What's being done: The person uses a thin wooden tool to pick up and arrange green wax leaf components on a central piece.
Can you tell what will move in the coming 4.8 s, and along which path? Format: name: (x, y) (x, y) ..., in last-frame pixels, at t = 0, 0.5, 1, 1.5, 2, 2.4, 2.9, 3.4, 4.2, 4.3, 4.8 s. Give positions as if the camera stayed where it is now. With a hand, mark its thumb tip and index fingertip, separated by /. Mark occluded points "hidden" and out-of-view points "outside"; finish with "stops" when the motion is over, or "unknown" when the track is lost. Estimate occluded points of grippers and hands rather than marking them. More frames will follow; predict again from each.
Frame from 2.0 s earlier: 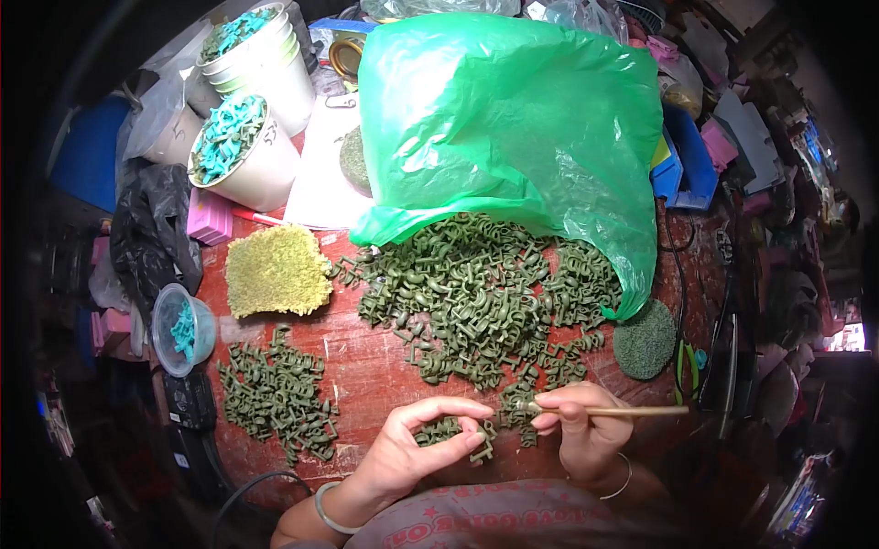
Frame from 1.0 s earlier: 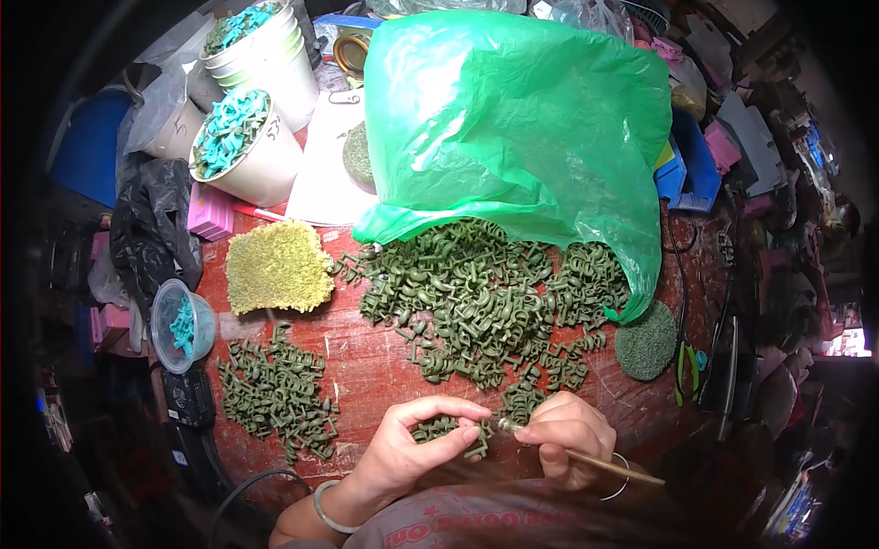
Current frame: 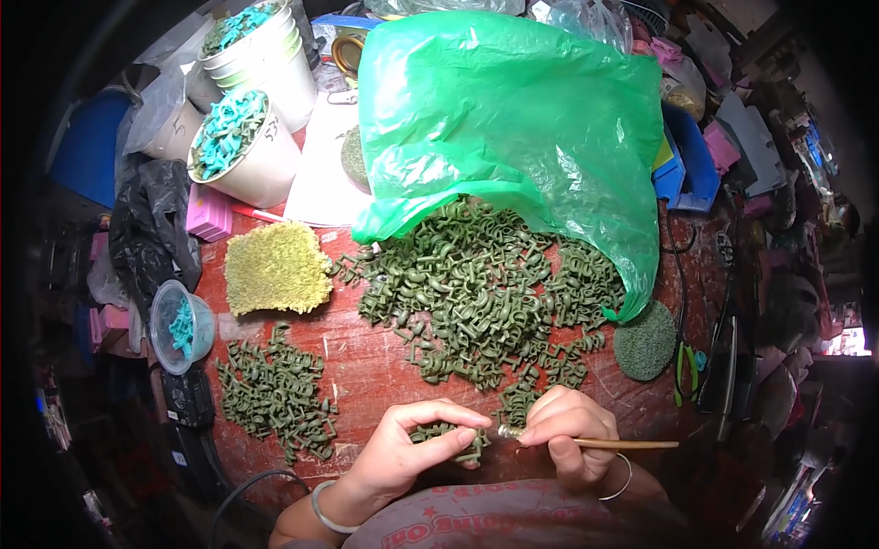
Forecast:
wooden-handled craft knife: (580, 442) (574, 459) (575, 462) (575, 464) (582, 446) (579, 445) (579, 441) (585, 421) (579, 443) stops

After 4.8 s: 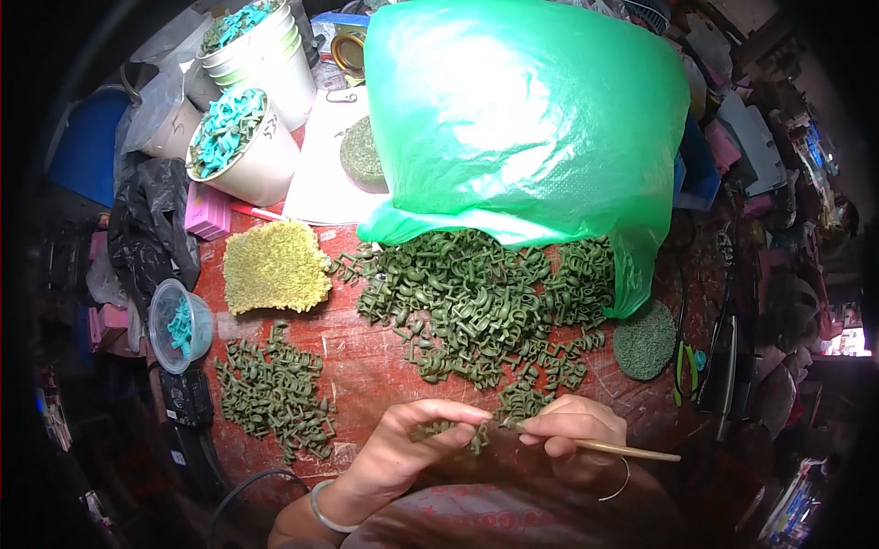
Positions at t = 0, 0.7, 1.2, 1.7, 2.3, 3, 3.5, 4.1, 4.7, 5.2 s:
wooden-handled craft knife: (582, 443) (579, 443) (576, 453) (575, 456) (575, 457) (526, 424) (533, 425) (553, 403) (538, 426) (509, 441)
green wax leaf cluster: (450, 434) (448, 435) (449, 436) (448, 437) (450, 434) (452, 430) (462, 425) (465, 411) (465, 410) (463, 438)
right hand: (537, 450)/(531, 426) (539, 444)/(530, 425) (534, 458)/(527, 432) (539, 463)/(527, 434) (538, 456)/(527, 434) (489, 440)/(489, 410) (499, 432)/(500, 411) (512, 415)/(525, 395) (504, 427)/(505, 417) (484, 448)/(483, 432)

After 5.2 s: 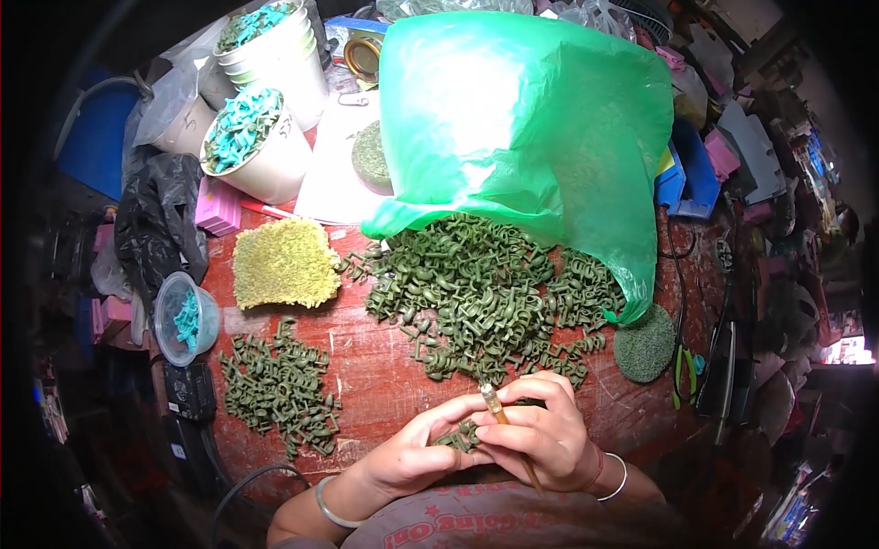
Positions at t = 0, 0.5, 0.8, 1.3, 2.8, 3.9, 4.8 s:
wooden-handled craft knife: (512, 438) (548, 415) (562, 407) (535, 422) hidden (526, 423) (548, 412)
green wax leaf cluster: (467, 435) (482, 429) (487, 426) (470, 414) (466, 416) (478, 439) (496, 436)
left hand: (468, 460)/(498, 399) (475, 452)/(508, 397) (481, 448)/(508, 399) (478, 421)/(492, 385) (460, 410)/(481, 388) (476, 460)/(501, 395) (489, 454)/(506, 394)
right hand: (487, 446)/(487, 428) (508, 431)/(517, 403) (522, 419)/(532, 391) (508, 422)/(509, 402) unknown

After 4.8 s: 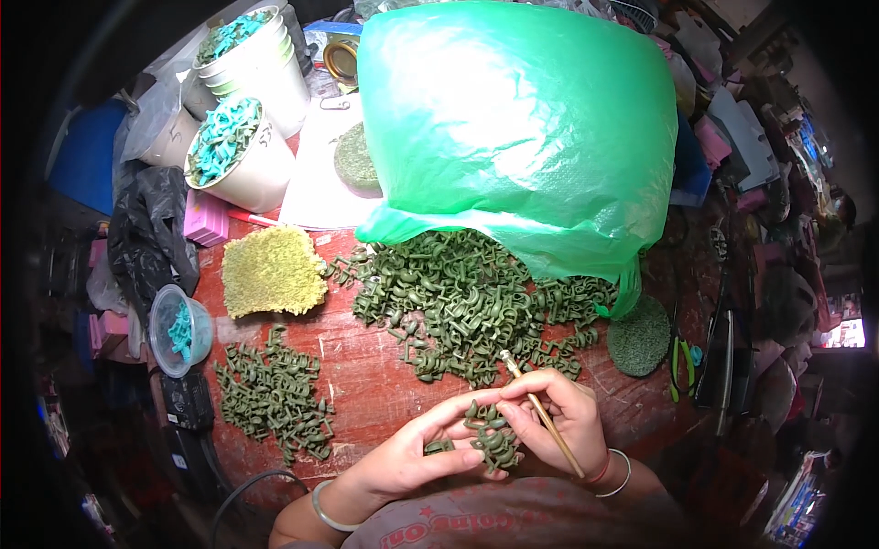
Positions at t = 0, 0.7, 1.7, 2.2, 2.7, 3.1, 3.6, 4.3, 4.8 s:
wooden-handled craft knife: (541, 410) (539, 411) (507, 443) (522, 439) (535, 414) (536, 412) (534, 413) (533, 418) (529, 420)
green wax leaf cluster: (489, 436) (488, 434) (460, 427) (474, 418) (466, 416) (466, 414) (464, 417) stops
left hand: (482, 455)/(498, 393) (470, 439)/(500, 397) (442, 399)/(492, 373) (449, 413)/(493, 377) (470, 435)/(481, 390) (469, 427)/(479, 395) (464, 420)/(479, 399) (464, 423)/(481, 397) (461, 420)/(476, 392)
right hand: (505, 408)/(508, 392) (511, 402)/(505, 392) (480, 457)/(473, 442) (486, 444)/(486, 424) (491, 431)/(500, 400) (494, 425)/(502, 396) (493, 423)/(501, 397) (492, 422)/(502, 402) (493, 424)/(503, 409)

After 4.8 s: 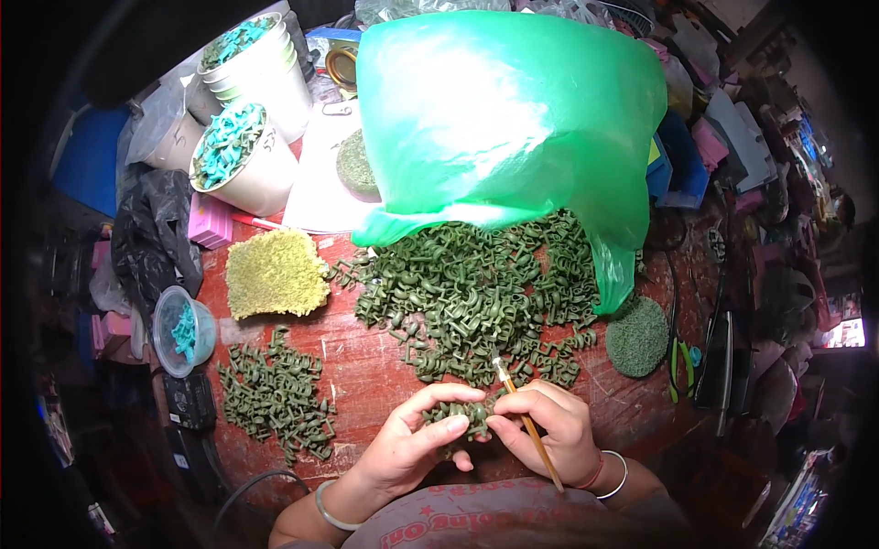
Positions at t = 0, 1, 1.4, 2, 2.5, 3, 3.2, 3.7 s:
wooden-handled craft knife: (527, 420) (558, 455) (553, 461) (537, 469) (538, 473) (557, 449) (561, 441) (576, 416)
green wax leaf cluster: (460, 419) (454, 426) (455, 426) (445, 420) (443, 424) stops
left hand: (460, 419)/(475, 393) (448, 422)/(468, 403) (449, 420)/(469, 402) (451, 419)/(467, 395) (445, 415)/(459, 394) (436, 413)/(457, 398) stops
right hand: (492, 424)/(501, 409) (518, 444)/(519, 427) (508, 447)/(507, 427) (496, 457)/(495, 435) (494, 458)/(492, 438) (514, 448)/(507, 426) (520, 443)/(513, 424) (540, 420)/(534, 401)

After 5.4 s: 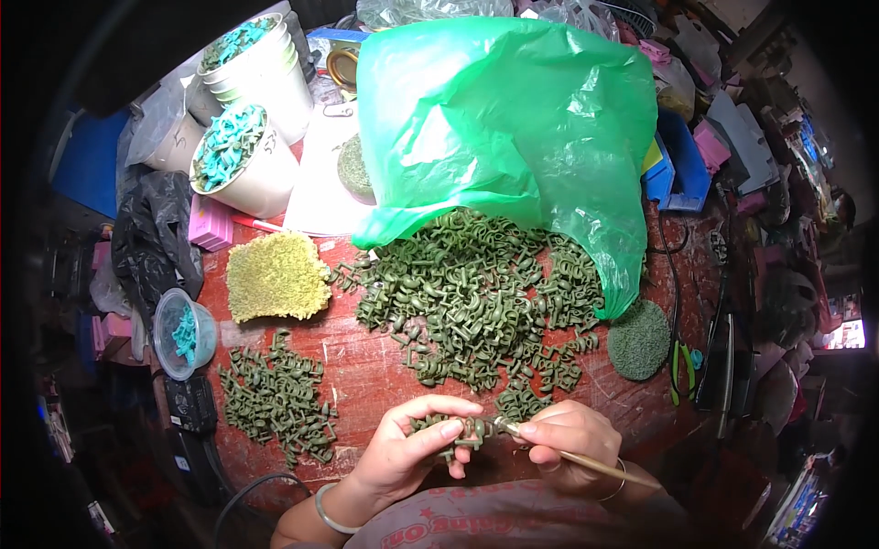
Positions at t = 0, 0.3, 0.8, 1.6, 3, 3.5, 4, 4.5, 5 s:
wooden-handled craft knife: (571, 457) (542, 467) (536, 473) (561, 456) (571, 443) (572, 458) (546, 469) (547, 473) (546, 479)
right hand: (518, 456)/(522, 428) (502, 467)/(505, 440) (493, 470)/(498, 446) (516, 458)/(513, 435) (522, 449)/(523, 423) (521, 456)/(524, 430) (501, 469)/(508, 439) (499, 474)/(507, 442) (503, 478)/(512, 448)

